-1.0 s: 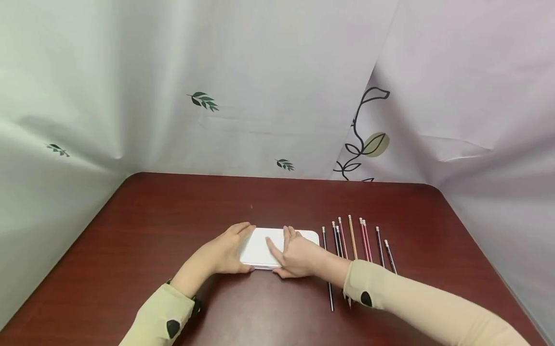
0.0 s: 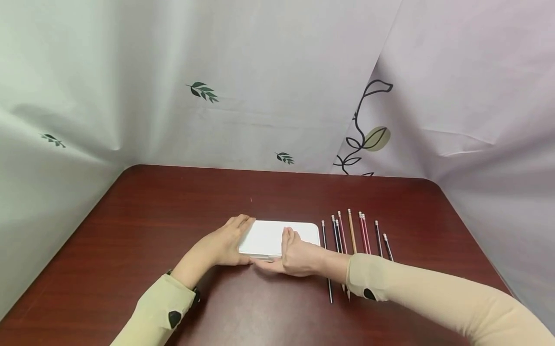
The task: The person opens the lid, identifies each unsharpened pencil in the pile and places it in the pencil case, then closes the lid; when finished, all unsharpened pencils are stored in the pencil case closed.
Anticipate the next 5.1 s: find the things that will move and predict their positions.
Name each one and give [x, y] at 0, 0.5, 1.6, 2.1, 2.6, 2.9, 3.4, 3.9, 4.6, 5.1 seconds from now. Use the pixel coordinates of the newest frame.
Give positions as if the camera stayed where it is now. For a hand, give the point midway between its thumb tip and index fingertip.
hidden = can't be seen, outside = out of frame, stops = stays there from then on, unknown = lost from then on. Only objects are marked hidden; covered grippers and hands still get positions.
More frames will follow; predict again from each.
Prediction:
white hinged pencil case: [278, 240] [272, 239] [276, 223] stops
dark blue unsharpened pencil: [327, 263] [327, 263] [327, 263] [327, 263] [327, 263] [327, 263] [325, 262] [328, 229] [301, 208] [288, 218]
left hand: [249, 241] [239, 229] [239, 241] stops
right hand: [261, 261] [273, 245] [280, 186] [305, 174] [321, 230] [321, 259] [322, 267] [325, 233] [297, 217] [291, 228]

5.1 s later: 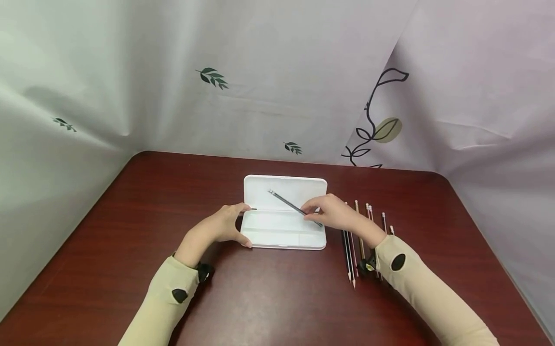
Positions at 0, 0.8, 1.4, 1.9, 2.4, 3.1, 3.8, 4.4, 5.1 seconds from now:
dark blue unsharpened pencil: [296, 209] [284, 228] stops
red striped unsharpened pencil: [353, 246] [353, 246] [353, 246] [353, 246] [353, 246] [350, 238] [352, 223] [321, 195] [289, 218]
right hand: [299, 218] [297, 231] [311, 229] [336, 228] [353, 231] [347, 233] [349, 216] [317, 192] [297, 224]

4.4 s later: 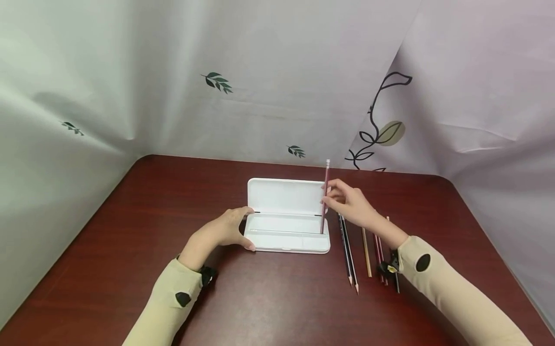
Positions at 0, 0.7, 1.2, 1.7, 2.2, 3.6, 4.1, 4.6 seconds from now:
red striped unsharpened pencil: [325, 197] [293, 221] [288, 228] stops
tan wooden unsharpened pencil: [365, 242] [365, 242] [365, 242] [365, 242] [365, 242] [365, 242] [364, 216] [339, 190]
right hand: [321, 195] [301, 227] [300, 232] [311, 230] [347, 219] [361, 240] [358, 212] [333, 189]

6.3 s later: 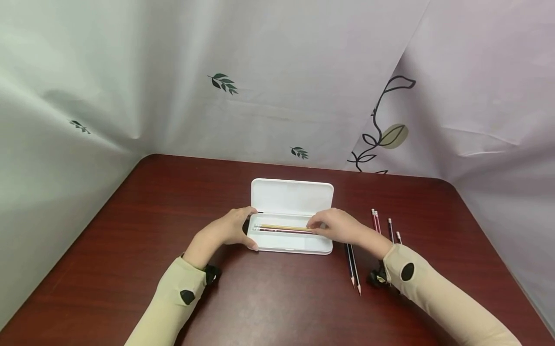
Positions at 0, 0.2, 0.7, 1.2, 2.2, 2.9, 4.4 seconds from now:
red patterned unsharpened pencil: [377, 233] [377, 233] [377, 233] [377, 233] [374, 244] [369, 249] [306, 205]
right hand: [307, 232] [312, 232] [345, 229] [373, 237] [367, 235] [364, 244] [302, 209]

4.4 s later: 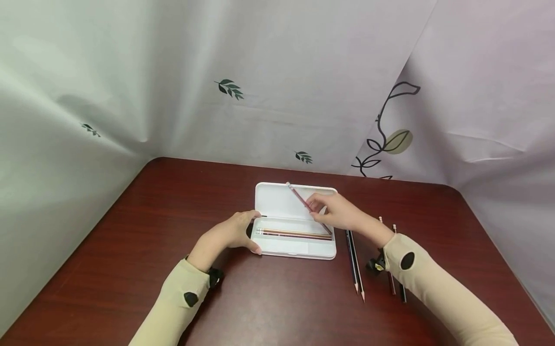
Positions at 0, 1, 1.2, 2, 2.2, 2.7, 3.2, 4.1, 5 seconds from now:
red patterned unsharpened pencil: [310, 209] [294, 230] stops
pink-red unsharpened pencil: [388, 256] [388, 256] [388, 256] [388, 256] [388, 256] [388, 256] [386, 254] [388, 244] [352, 198]
right hand: [306, 212] [301, 233] [305, 233] [354, 233] [368, 237] [382, 246] [381, 252] [384, 246] [346, 205]

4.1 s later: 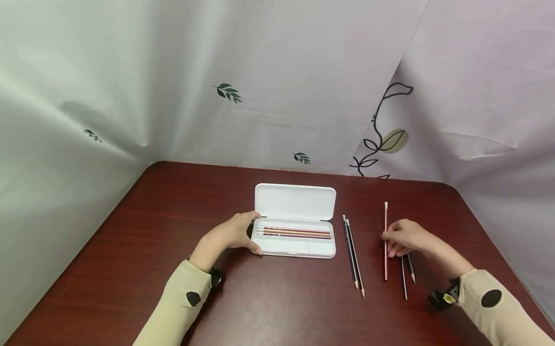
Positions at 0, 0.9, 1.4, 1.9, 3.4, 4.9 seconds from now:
pink-red unsharpened pencil: [386, 241] [349, 197] [322, 212] [296, 220] [295, 227] [295, 227]
right hand: [382, 243] [343, 204] [318, 220] [306, 228] [345, 225] [391, 258]

